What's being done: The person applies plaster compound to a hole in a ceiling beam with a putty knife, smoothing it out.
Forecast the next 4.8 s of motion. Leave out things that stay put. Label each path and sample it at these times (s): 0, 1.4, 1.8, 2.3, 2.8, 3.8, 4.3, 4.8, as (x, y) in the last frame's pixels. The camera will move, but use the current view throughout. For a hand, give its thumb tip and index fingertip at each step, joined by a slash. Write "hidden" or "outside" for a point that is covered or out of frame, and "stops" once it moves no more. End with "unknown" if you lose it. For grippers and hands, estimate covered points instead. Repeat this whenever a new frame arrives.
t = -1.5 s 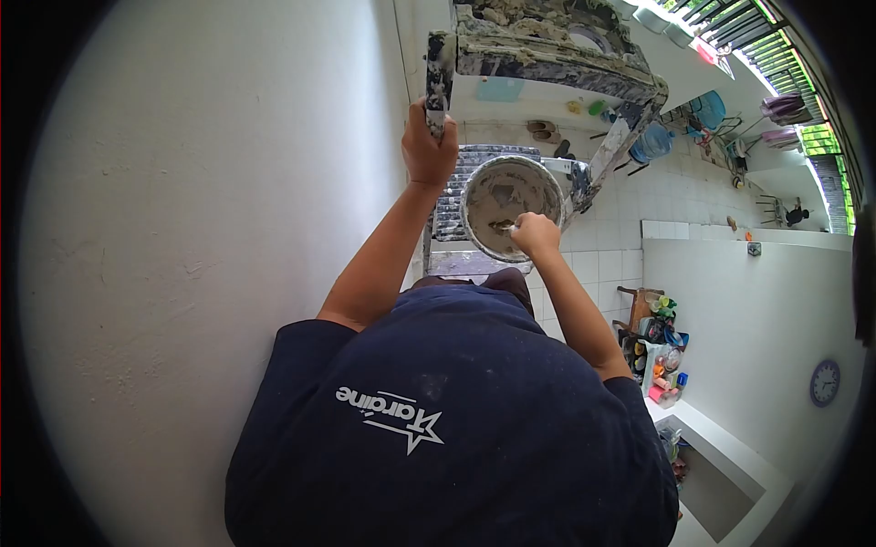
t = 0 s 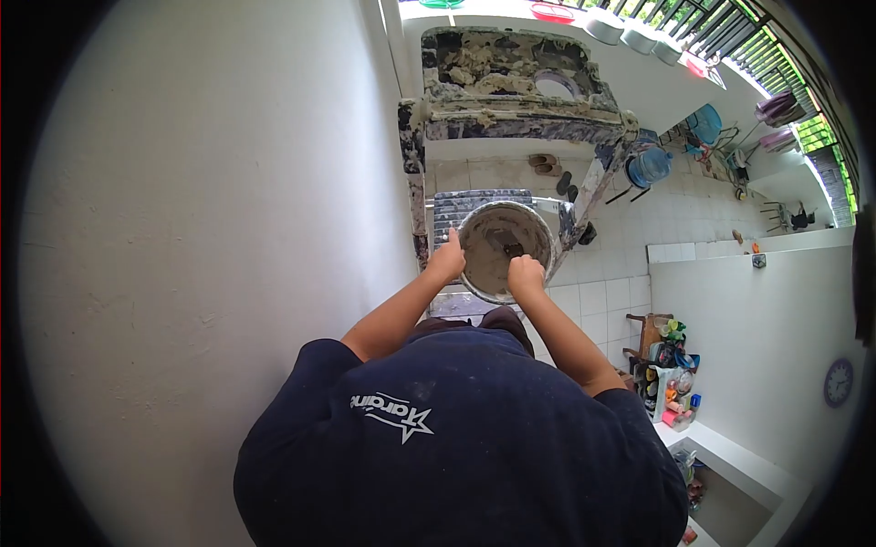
putty knife: (515, 253) (486, 266) (522, 271) (498, 279) (534, 268) (491, 264) (546, 253) (513, 275)
left hand: (462, 252)/(447, 226) (456, 237)/(457, 229) (459, 239)/(459, 230) (462, 237)/(458, 232) (462, 236)/(461, 246) stops
right hand: (518, 269)/(519, 270) (495, 277)/(493, 270) (526, 277)/(528, 271) (505, 284)/(507, 282) (542, 271)/(545, 271) (500, 260)/(497, 270) (545, 270)/(547, 257) (527, 280)/(526, 282)

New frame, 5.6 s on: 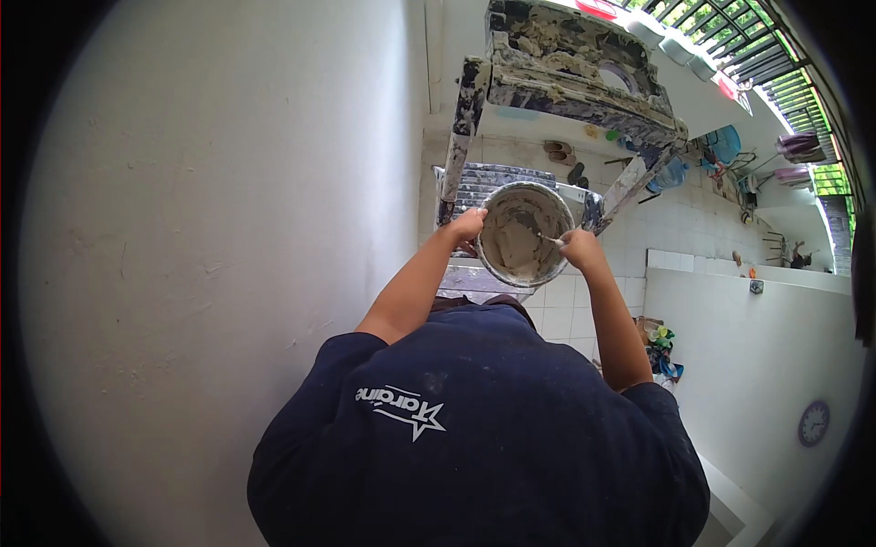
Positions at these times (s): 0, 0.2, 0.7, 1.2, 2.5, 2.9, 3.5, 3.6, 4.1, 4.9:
putty knife: (550, 239) (553, 231) (544, 259) (539, 254) (585, 249) (539, 270) (529, 230) (523, 218) (520, 261) (543, 247)
right hand: (562, 254)/(563, 242) (561, 237)/(563, 236) (545, 254)/(553, 263) (537, 256)/(542, 261) (589, 278)/(595, 263) (552, 292)/(555, 275) (540, 247)/(545, 242) (528, 228)/(535, 229) (544, 266)/(533, 257) (556, 259)/(564, 248)

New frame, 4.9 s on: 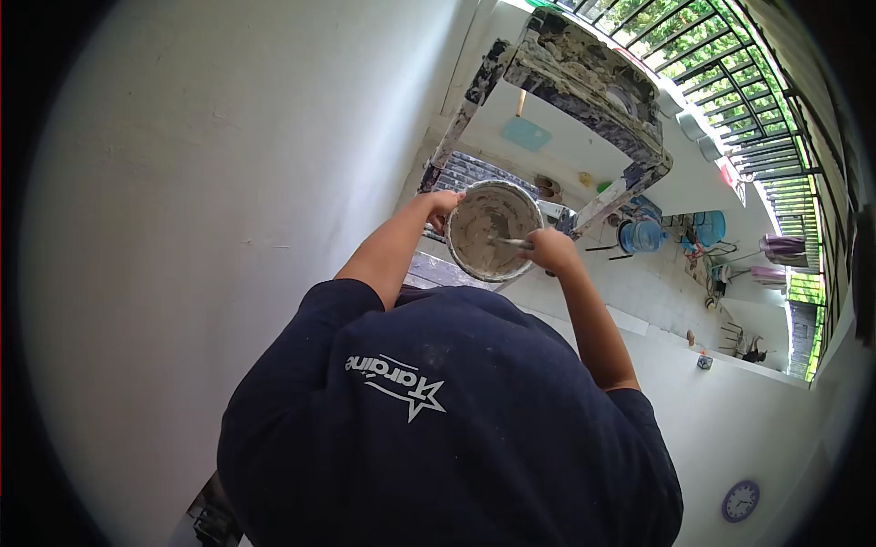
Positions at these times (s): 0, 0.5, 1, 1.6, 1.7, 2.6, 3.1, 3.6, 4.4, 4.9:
putty knife: (511, 242) (507, 262) (495, 247) (479, 245) (481, 250) (486, 262) (488, 259) (490, 263) (513, 268) (546, 265)
right hand: (520, 256)/(530, 249) (500, 263)/(526, 280) (487, 244)/(507, 264) (488, 244)/(484, 268) (494, 251)/(489, 273) (494, 277)/(497, 259) (489, 276)/(495, 264) (502, 277)/(499, 262) (534, 274)/(526, 270) (563, 277)/(550, 271)

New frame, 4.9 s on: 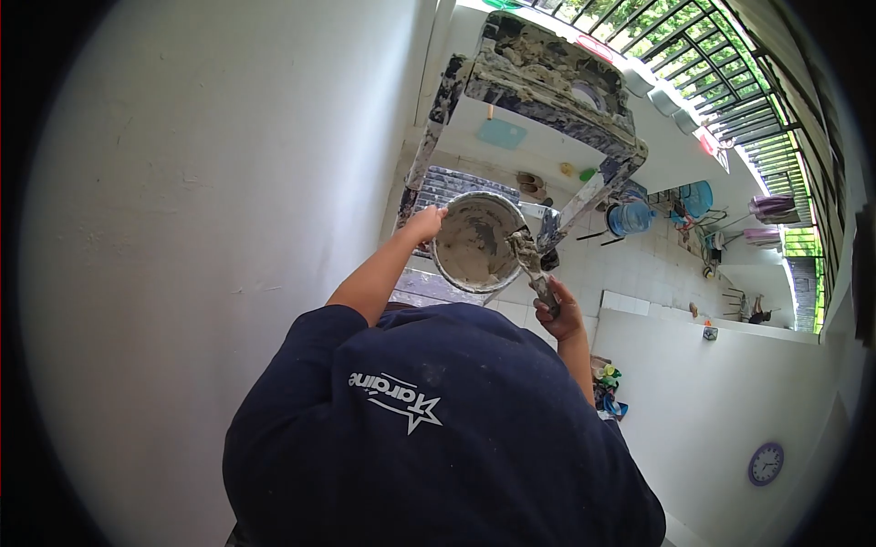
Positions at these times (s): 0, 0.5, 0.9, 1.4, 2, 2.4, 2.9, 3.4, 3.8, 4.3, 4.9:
putty knife: (534, 269) (482, 259) (491, 269) (477, 264) (500, 255) (494, 267) (476, 266) (580, 281) (729, 312) hidden hidden
left hand: (446, 208)/(439, 218) (449, 148)/(412, 132) (445, 143)/(435, 145) (443, 146)/(434, 145) (443, 145)/(432, 144) (442, 146)/(432, 144) (443, 146)/(430, 139) (442, 148)/(435, 142) (441, 149)/(436, 146) stops
right hand: (552, 279)/(539, 274) (490, 271)/(489, 261) (505, 276)/(502, 273) (491, 275)/(484, 259) (513, 264)/(506, 253) (491, 268)/(487, 269) (488, 262)/(476, 264) (593, 326)/(582, 286) (705, 358)/(726, 310) unknown

